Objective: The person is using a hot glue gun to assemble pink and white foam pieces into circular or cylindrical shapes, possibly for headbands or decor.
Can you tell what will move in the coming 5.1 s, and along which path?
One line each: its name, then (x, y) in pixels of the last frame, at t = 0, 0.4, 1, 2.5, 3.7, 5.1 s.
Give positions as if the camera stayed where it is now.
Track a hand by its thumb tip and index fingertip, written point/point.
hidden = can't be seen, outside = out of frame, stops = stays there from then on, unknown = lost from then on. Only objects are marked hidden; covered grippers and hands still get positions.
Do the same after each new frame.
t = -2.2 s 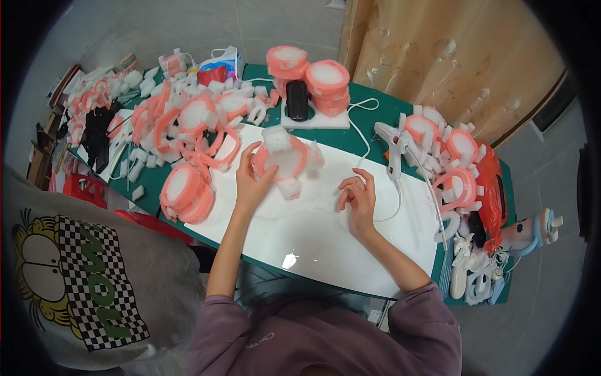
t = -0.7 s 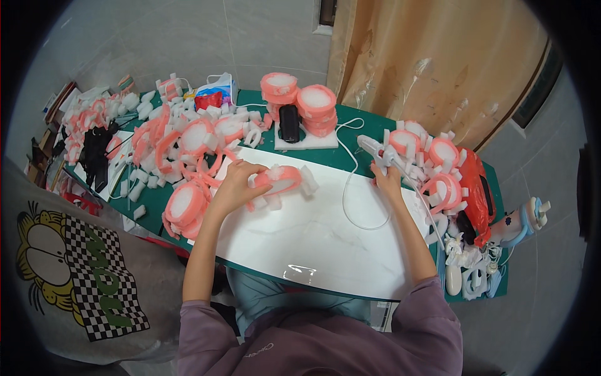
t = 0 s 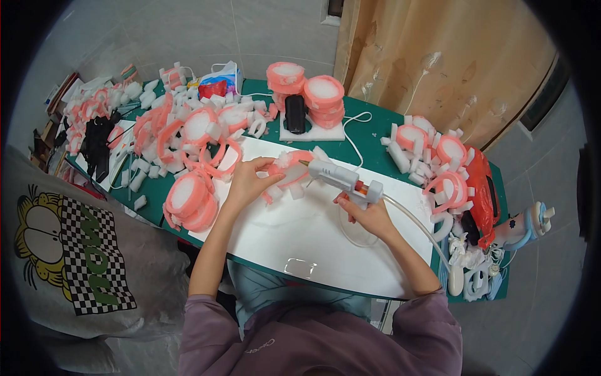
pink foam ring with white center and tabs: (289, 171) (287, 171) (287, 172) (276, 168) (277, 181) (300, 177)
white hot glue gun: (344, 180) (335, 176) (338, 179) (395, 155) (390, 151) (390, 151)
left hand: (280, 177)/(271, 161) (283, 178)/(274, 161) (282, 179)/(274, 162) (269, 180)/(257, 164) (264, 198)/(260, 175) (267, 188)/(268, 156)
right hand: (339, 202)/(340, 196) (330, 196)/(333, 194) (337, 197)/(344, 196) (399, 180)/(408, 168) (300, 187)/(296, 171) (316, 185)/(320, 168)

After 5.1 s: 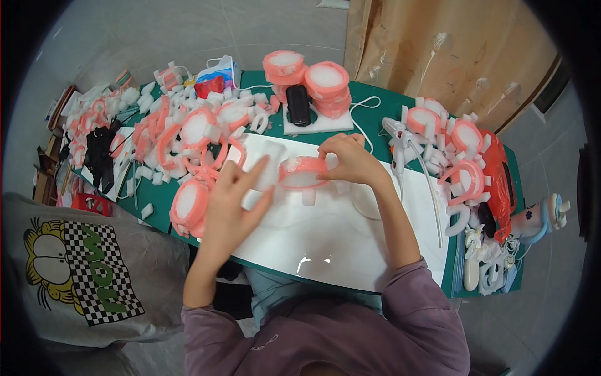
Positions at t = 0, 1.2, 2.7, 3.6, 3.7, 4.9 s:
pink foam ring with white center and tabs: (304, 173) (319, 181) (320, 173) (304, 155) (304, 154) (309, 154)
white foam block: (269, 166) (300, 183) (302, 178) (317, 150) (317, 148) (319, 138)
left hand: (267, 192)/(264, 158) (307, 200)/(299, 173) (309, 195)/(301, 165) (303, 157)/(296, 143) (303, 154)/(295, 140) (294, 174)/(299, 152)
right hand: (323, 181)/(325, 162) (322, 191)/(329, 174) (323, 178)/(306, 140) (331, 145)/(322, 122) (333, 140)/(326, 119) (321, 143)/(316, 124)

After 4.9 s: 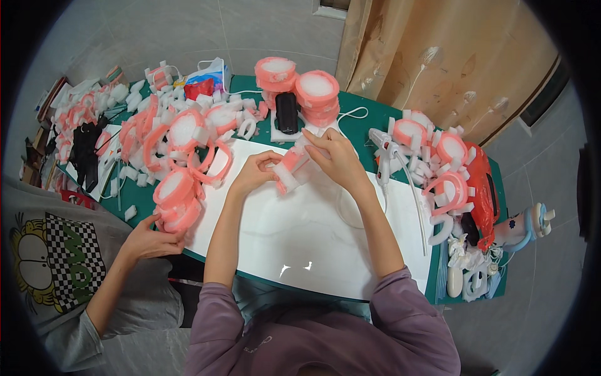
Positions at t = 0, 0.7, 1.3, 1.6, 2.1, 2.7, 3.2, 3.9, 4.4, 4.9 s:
pink foam ring with white center and tabs: (295, 162) (295, 161) (289, 166) stops
left hand: (279, 181)/(284, 160) (285, 180)/(290, 153) (273, 182)/(283, 158) (269, 185)/(282, 164) (269, 182)/(283, 165) (271, 181)/(283, 169) (267, 182)/(282, 169) (272, 181)/(283, 170) stops
right hand: (308, 152)/(304, 132) (310, 152)/(306, 129) (304, 158)/(300, 132) (301, 160)/(298, 134) (299, 168)/(295, 135) stops

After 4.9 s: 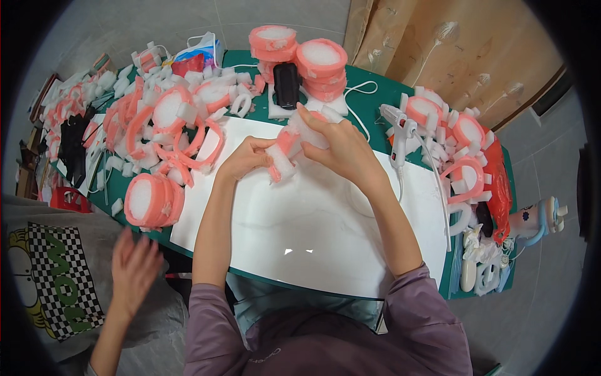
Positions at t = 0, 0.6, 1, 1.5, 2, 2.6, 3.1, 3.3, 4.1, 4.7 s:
pink foam ring with white center and tabs: (289, 146) (292, 147) (302, 144) (303, 146) (302, 149) (297, 146) (297, 143) stops
white foam block: (310, 130) (314, 134) (316, 143) (321, 144) (320, 145) (317, 143) (317, 136) (315, 135) (314, 140) (312, 135)
left hand: (273, 162)/(285, 147) (273, 165)/(288, 147) (272, 164)/(287, 143) (272, 167)/(293, 136) (273, 162)/(293, 144) (274, 159)/(289, 146) (272, 154)/(288, 147) (271, 156)/(287, 148) (269, 154)/(287, 147) (263, 147)/(285, 148)
right hand: (309, 147)/(303, 107) (318, 146)/(313, 102) (355, 118)/(346, 106) (343, 123)/(340, 118) (350, 112)/(347, 98) (316, 137)/(309, 121) (309, 128)/(306, 116) (311, 128)/(307, 116) (321, 140)/(302, 121) (347, 126)/(338, 104)

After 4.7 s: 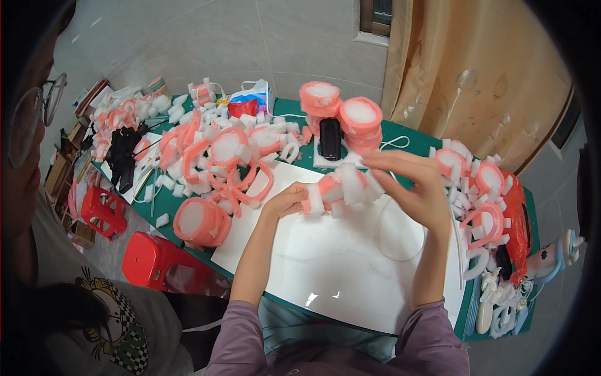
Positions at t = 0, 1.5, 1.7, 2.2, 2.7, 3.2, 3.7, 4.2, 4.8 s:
white foam block: (351, 184) (358, 184) (360, 182) (361, 183) (362, 178) (358, 183) (356, 184) (355, 183) (352, 181)

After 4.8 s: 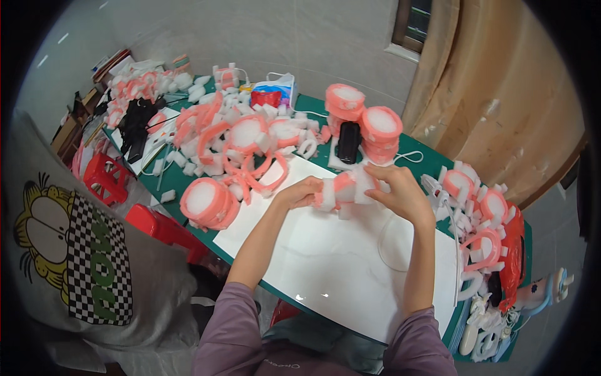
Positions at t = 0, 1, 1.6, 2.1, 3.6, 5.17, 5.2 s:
pink foam ring with white center and tabs: (348, 189) (353, 191) (353, 189) (350, 190) (341, 189) (222, 73) (214, 76)
white foam block: (363, 185) (368, 185) (365, 183) (365, 186) (357, 186) (213, 47) (204, 51)
left hand: (323, 187)/(337, 191) (333, 184)/(335, 194) (332, 188)/(337, 194) (321, 186)/(332, 192) (316, 190)/(332, 190) (215, 94)/(220, 96) (206, 93)/(211, 95)
right hand: (370, 195)/(368, 170) (379, 200)/(374, 169) (376, 195)/(369, 167) (372, 192)/(364, 166) (365, 188)/(363, 164) (389, 189)/(379, 185) (376, 203)/(368, 201)

